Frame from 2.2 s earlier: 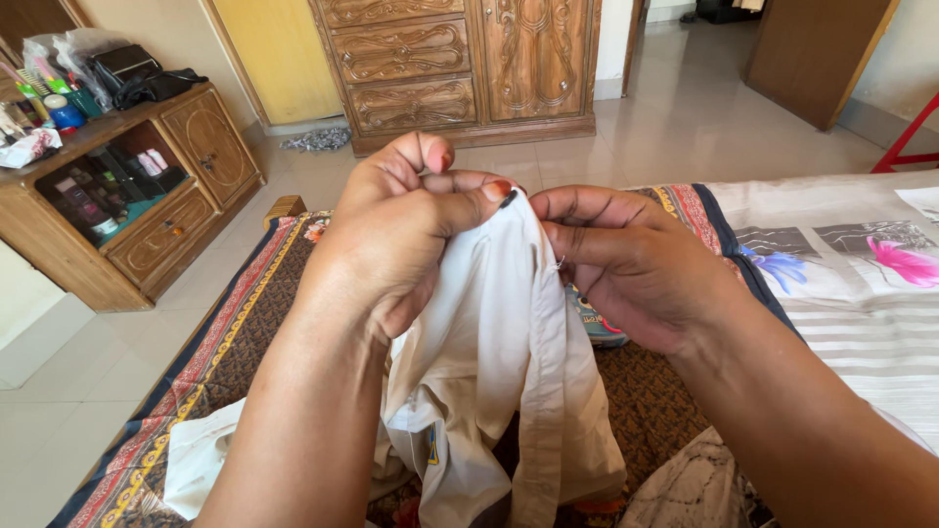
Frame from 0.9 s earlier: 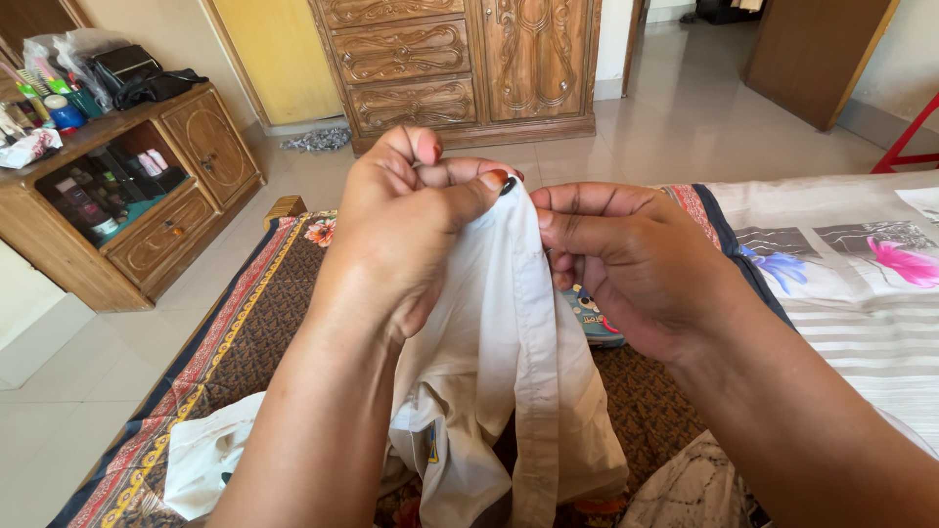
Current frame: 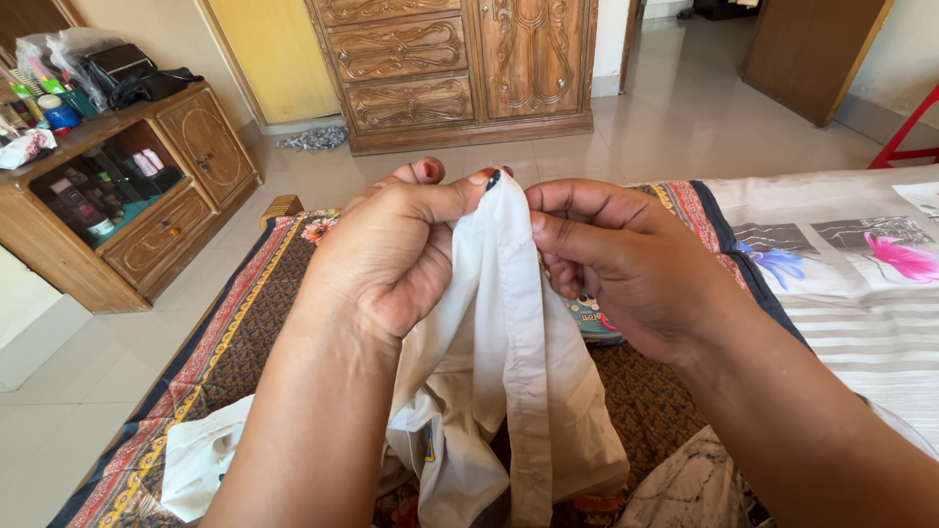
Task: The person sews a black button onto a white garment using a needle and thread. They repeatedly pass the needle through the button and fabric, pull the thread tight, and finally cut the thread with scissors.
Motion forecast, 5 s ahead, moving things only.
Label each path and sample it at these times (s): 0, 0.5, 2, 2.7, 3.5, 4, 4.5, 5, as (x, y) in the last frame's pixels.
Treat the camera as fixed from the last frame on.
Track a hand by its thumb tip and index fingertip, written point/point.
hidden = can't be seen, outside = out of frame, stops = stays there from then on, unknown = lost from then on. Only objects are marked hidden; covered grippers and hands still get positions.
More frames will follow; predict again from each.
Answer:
small black button: (493, 179) (492, 179) (491, 163) (495, 162) (505, 172) (512, 177) hidden hidden
sewing needle with white thread: hidden hidden hidden hidden (502, 165) (500, 160) (518, 203) (518, 217)
left hand: (471, 181)/(437, 174) (474, 184)/(456, 175) (470, 171)/(432, 158) (475, 166)/(432, 151) (475, 168)/(421, 150) (486, 171)/(433, 148) (500, 197)/(448, 159) (505, 215)/(458, 167)
right hand: (540, 222)/(518, 215) (545, 218)/(526, 211) (544, 204)/(518, 189) (543, 197)/(515, 189) (545, 196)/(520, 191) (545, 204)/(524, 206) (531, 207)/(528, 202) (535, 218)/(539, 210)

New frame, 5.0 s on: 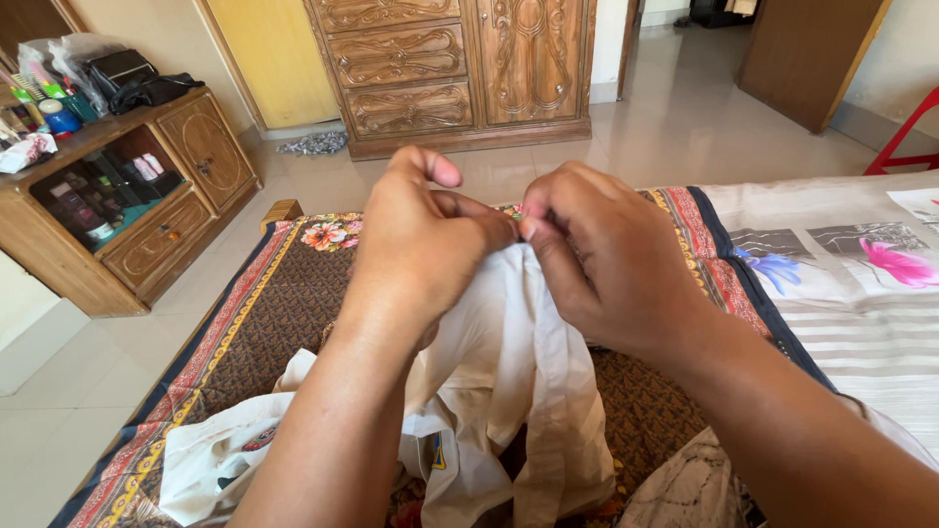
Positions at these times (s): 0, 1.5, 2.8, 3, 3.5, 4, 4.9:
white shirt: (491, 386) (480, 398) (471, 387) (474, 387) (475, 392) (480, 400) (479, 391)
small black button: hidden (516, 281) (481, 241) (485, 241) (487, 247) (497, 263) (500, 239)
sewing needle with white thread: (519, 224) (650, 59) (522, 218) (504, 245) (501, 248) (499, 252) (500, 222)
left hand: (507, 222)/(460, 175) (505, 284)/(509, 280) (459, 242)/(471, 237) (463, 241)/(475, 239) (473, 238)/(482, 238) (480, 255)/(485, 252) (485, 234)/(494, 235)
right hand: (536, 225)/(541, 218) outside/(721, 33) (539, 219)/(529, 221) (531, 255)/(517, 250) (526, 261)/(517, 256) (524, 252)/(513, 254) (511, 207)/(514, 209)

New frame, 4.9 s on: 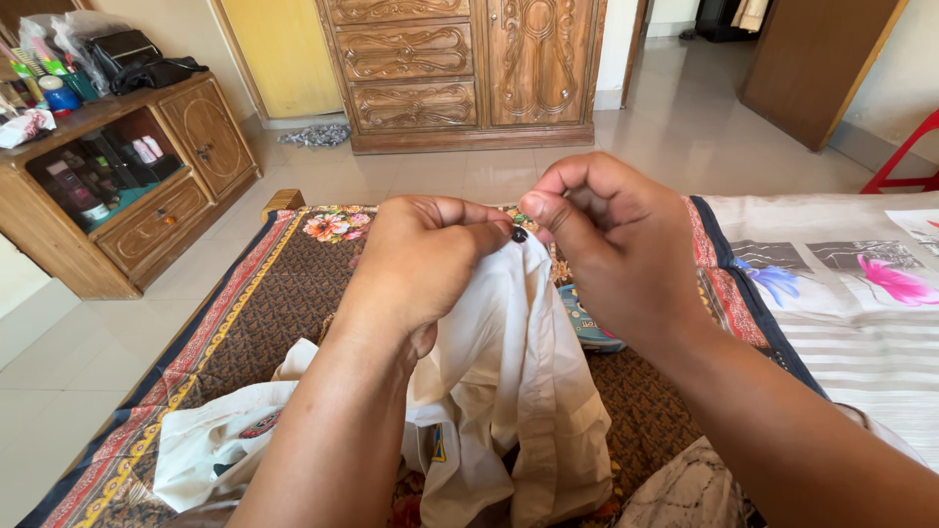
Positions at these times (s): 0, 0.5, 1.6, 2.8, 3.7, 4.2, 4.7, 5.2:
white shirt: (491, 384) (494, 385) (488, 387) (492, 402) (490, 416) (491, 417) (494, 420) (490, 391)
small black button: (518, 233) hidden (532, 228) (560, 264) (577, 324) (557, 322) hidden hidden
sewing needle with white thread: (521, 216) (511, 212) (546, 225) (572, 263) (575, 251) (577, 273) (581, 277) (541, 237)
left hand: (504, 228)/(512, 229) (507, 218)/(519, 222) (523, 217)/(534, 212) (539, 258)/(555, 255) (580, 313)/(589, 310) (566, 303)/(564, 301) (572, 305)/(570, 310) (513, 223)/(511, 239)
right hand: (533, 201)/(536, 203) (519, 215)/(529, 218) (561, 204)/(540, 224) (561, 230)/(545, 247) (583, 220)/(583, 217) (599, 235)/(590, 229) (611, 245)/(604, 242) (567, 237)/(549, 229)

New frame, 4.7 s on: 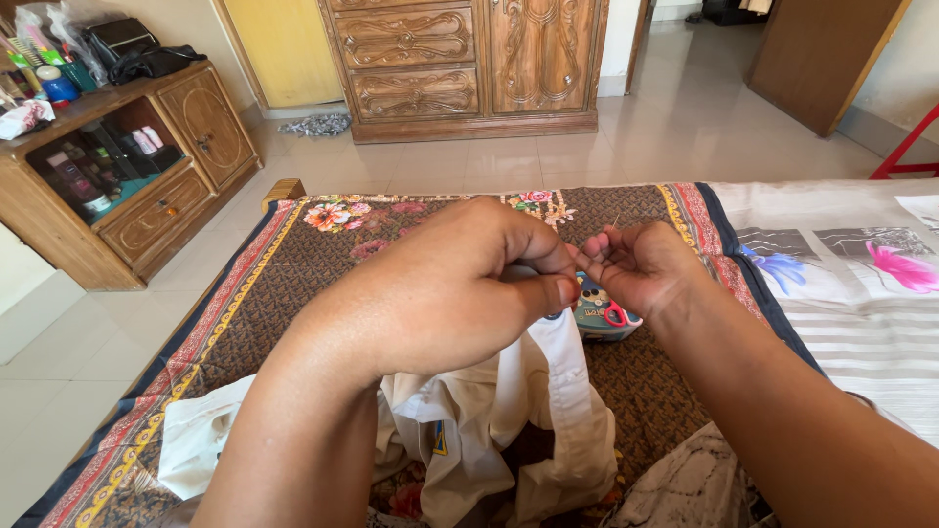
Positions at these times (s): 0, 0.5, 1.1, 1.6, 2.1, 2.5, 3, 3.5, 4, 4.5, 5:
white shirt: (490, 411) (487, 381) (488, 368) (488, 373) (498, 375) (498, 374) (489, 373) (479, 376) (479, 378) (490, 374) (494, 371)
small black button: hidden hidden (505, 212) (517, 239) hidden hidden hidden hidden hidden hidden hidden
sewing needle with white thread: (581, 265) (538, 224) hidden hidden hidden hidden (608, 163) (815, 32) (667, 133) (526, 217) (518, 227)
left hand: (569, 293)/(567, 299) (509, 210)/(507, 227) (511, 215)/(507, 207) (514, 245)/(511, 232) (478, 219)/(476, 212) (482, 183)/(481, 188) (487, 195)/(485, 180) (475, 230)/(466, 203) (469, 233)/(465, 213) (481, 225)/(482, 205) (480, 225)/(481, 201)
right hand: (611, 233)/(604, 229) (565, 224)/(546, 216) (541, 228)/(541, 214) (548, 252)/(550, 244) (554, 266)/(561, 241) (550, 259)/(548, 238) (633, 144)/(592, 133) outside/(807, 5) (694, 103)/(673, 97) (543, 225)/(529, 211) (533, 237)/(519, 233)

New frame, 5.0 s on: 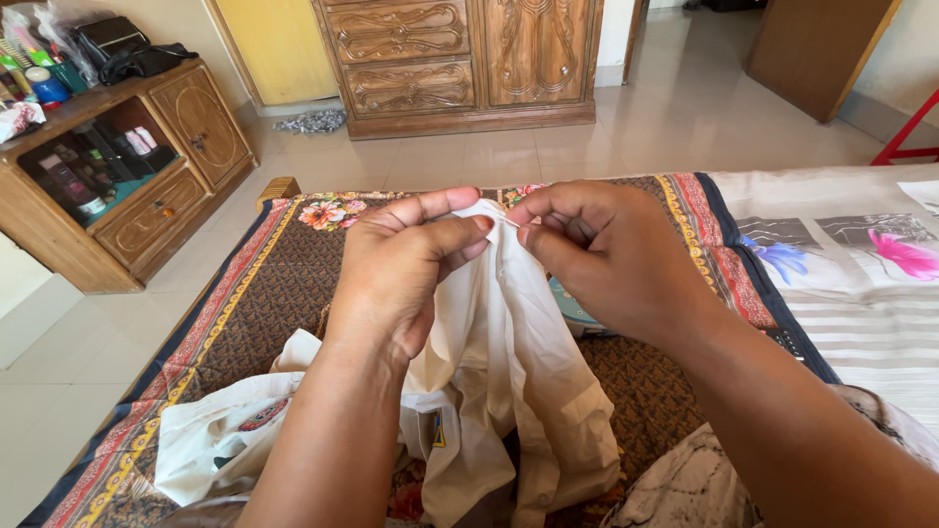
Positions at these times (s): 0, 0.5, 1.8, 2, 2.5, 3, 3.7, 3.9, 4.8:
white shirt: (491, 370) (486, 366) (476, 347) (476, 350) (483, 363) stops
sewing needle with white thread: (514, 223) (518, 219) (492, 209) (494, 210) (482, 226) (488, 201) (501, 209) (507, 243) (601, 150)
left hand: (474, 221)/(476, 197) (472, 223)/(472, 189) (471, 204)/(459, 165) (472, 211)/(452, 165) (477, 235)/(453, 188) (478, 221)/(455, 187) (496, 246)/(474, 212) (508, 269)/(493, 237) (483, 245)/(470, 224)
right hand: (529, 233)/(515, 229) (535, 229)/(521, 219) (506, 217)/(496, 205) (507, 219)/(501, 206) (505, 245)/(511, 233) (507, 254)/(519, 228) (521, 235)/(511, 228) (527, 246)/(520, 249) (605, 168)/(600, 171)

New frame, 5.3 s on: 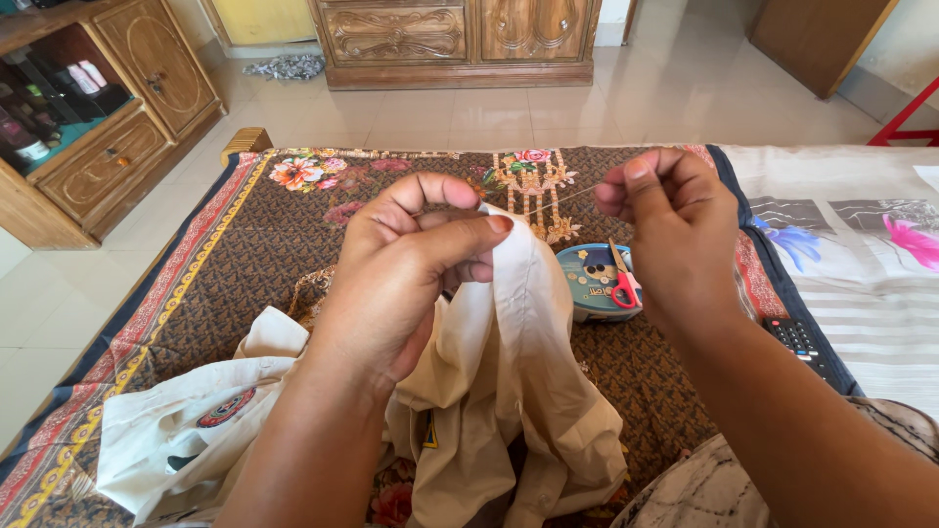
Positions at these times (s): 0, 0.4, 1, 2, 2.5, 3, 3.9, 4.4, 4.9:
white shirt: (489, 378) (489, 376) (487, 377) (492, 380) (493, 387) (463, 401) stops
sewing needle with white thread: (622, 175) (592, 192) (534, 224) (574, 185) (755, 9) outside outside (525, 79) hidden
left hand: (490, 220)/(471, 197) (483, 208)/(462, 189) (473, 204)/(462, 186) (514, 229)/(524, 203) (542, 257)/(543, 216) (526, 259)/(526, 218) (491, 245)/(493, 232) (459, 213)/(467, 214) (420, 213)/(440, 203)
right hand: (637, 162)/(627, 170) (604, 173)/(602, 173) (555, 220)/(554, 218) (602, 177)/(591, 171) outside/(782, 17) outside outside (563, 72)/(541, 58) (458, 266)/(454, 208)

